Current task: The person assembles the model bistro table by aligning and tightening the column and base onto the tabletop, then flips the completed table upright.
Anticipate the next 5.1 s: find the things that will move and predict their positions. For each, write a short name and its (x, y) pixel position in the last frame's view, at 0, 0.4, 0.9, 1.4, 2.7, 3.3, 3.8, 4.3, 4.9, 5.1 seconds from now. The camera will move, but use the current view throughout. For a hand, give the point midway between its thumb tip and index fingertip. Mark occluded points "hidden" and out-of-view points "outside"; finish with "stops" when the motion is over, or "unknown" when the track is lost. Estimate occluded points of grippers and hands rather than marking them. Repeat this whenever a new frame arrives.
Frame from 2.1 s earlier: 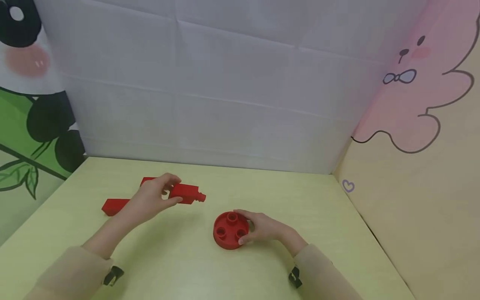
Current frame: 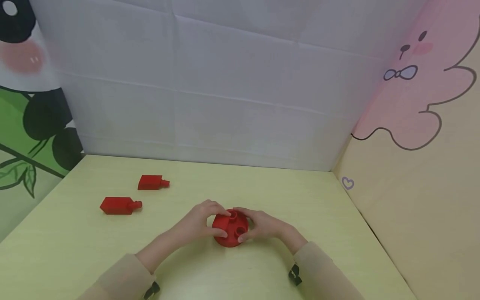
left hand: (223, 224) (220, 221) (216, 221) (212, 215) (215, 211) (218, 209) (222, 208) (224, 211) (222, 218) (223, 217)

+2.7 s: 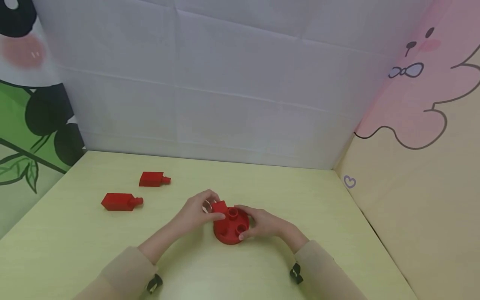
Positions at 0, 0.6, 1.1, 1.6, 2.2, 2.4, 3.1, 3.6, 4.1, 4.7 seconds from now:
red table leg with threaded tip: (220, 215) (225, 216) (226, 215) (227, 216) (228, 221) (228, 221) (225, 221) (221, 222) stops
left hand: (216, 208) (219, 207) (223, 206) (225, 209) (223, 216) (224, 215) (225, 219) (220, 219) stops

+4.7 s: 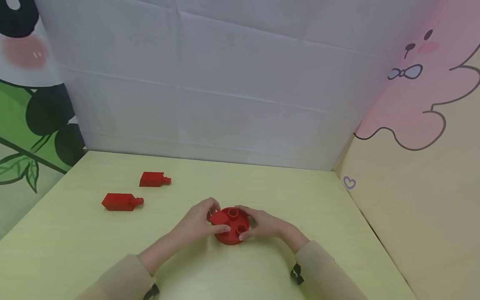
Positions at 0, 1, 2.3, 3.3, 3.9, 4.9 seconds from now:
red table leg with threaded tip: (220, 221) (218, 219) (219, 218) (219, 218) (224, 222) (234, 222)
red table leg with threaded tip: (121, 202) (121, 202) (121, 202) (121, 203) (131, 200) (165, 182)
left hand: (219, 219) (216, 218) (128, 189) (111, 203) (120, 199) (161, 179)
right hand: (230, 221) (230, 221) (213, 210) (210, 216) (216, 220) (230, 220)

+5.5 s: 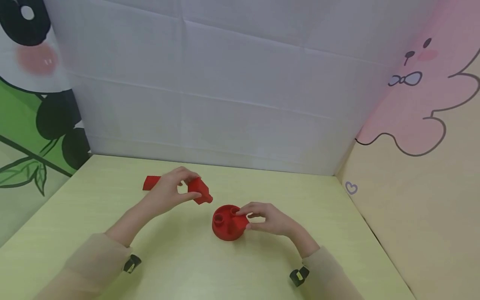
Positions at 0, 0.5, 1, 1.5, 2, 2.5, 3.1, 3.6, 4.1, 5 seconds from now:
red table leg with threaded tip: (239, 223) (241, 221) (245, 218) (247, 212) stops
red table leg with threaded tip: (199, 190) (213, 200) (219, 206) (226, 208) (227, 210) (227, 210) (224, 212) (222, 215) (220, 212) (218, 210)
left hand: (194, 187) (211, 195) (219, 202) (225, 206) (227, 210) (231, 208) (224, 210) (217, 211) (218, 202) (216, 207)
right hand: (235, 220) (230, 219) (237, 214) (240, 208) stops

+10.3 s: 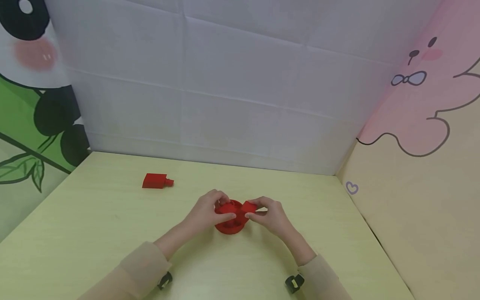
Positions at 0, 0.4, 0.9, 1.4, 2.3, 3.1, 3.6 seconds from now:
left hand: (226, 208) (223, 211) (216, 209) (219, 206) (215, 209) (191, 186) (164, 171)
right hand: (241, 209) (240, 209) (240, 209) (240, 209) (239, 209) (242, 204) (229, 208)

